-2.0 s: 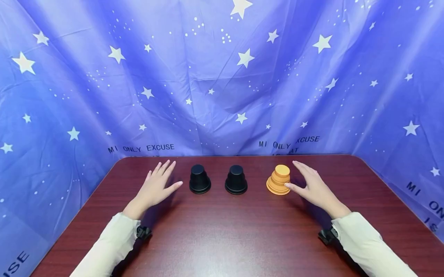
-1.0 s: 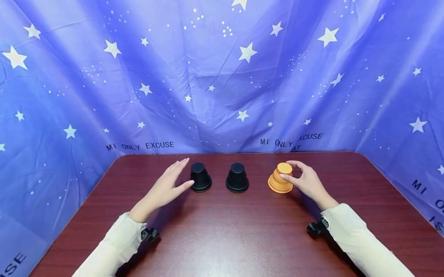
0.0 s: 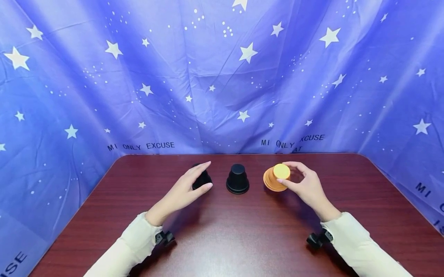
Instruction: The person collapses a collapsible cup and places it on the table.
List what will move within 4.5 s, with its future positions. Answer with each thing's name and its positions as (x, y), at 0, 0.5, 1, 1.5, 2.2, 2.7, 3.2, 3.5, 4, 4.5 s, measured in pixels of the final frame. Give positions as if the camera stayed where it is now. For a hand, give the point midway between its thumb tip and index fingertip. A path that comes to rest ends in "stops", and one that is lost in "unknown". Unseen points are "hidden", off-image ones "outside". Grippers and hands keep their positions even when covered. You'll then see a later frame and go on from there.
orange collapsible cup: (277, 178) (259, 178) (244, 181) (237, 185) stops
left hand: (214, 174) (220, 169) (229, 168) (234, 172) stops
right hand: (285, 174) (267, 178) (252, 184) (245, 188) (242, 193) (252, 172) (245, 176) stops

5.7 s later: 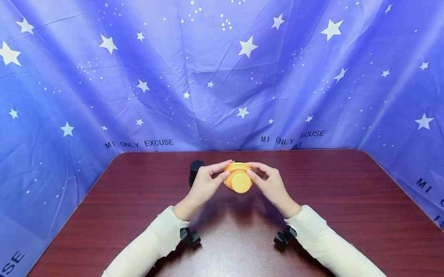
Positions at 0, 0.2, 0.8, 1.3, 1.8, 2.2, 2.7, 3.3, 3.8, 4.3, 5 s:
orange collapsible cup: (238, 177) (238, 183) (240, 187) (241, 183) (241, 179) (241, 180) (239, 180) (239, 186) (240, 187) (240, 181) (239, 180)

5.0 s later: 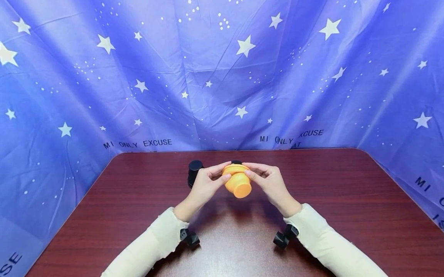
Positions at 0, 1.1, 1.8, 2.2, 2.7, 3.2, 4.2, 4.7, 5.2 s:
right hand: (248, 169) (241, 176) (250, 167) (249, 168) (243, 174) (244, 174) (250, 166) stops

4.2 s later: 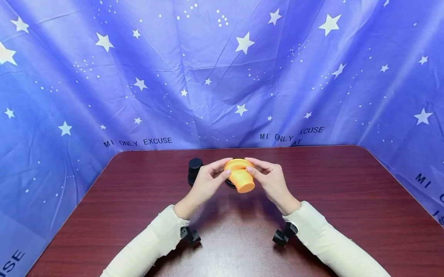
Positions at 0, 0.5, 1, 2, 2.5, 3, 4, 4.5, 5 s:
right hand: (249, 164) (249, 165) (248, 166) (244, 169) (244, 171) (250, 164) (246, 166) (244, 170) (249, 164)

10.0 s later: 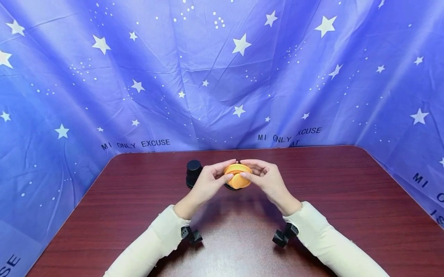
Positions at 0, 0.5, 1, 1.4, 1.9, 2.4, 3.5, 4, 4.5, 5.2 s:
left hand: (238, 168) (238, 168) (239, 166) (237, 165) (239, 171) (237, 169) (239, 167) (238, 168) (238, 169) (234, 176)

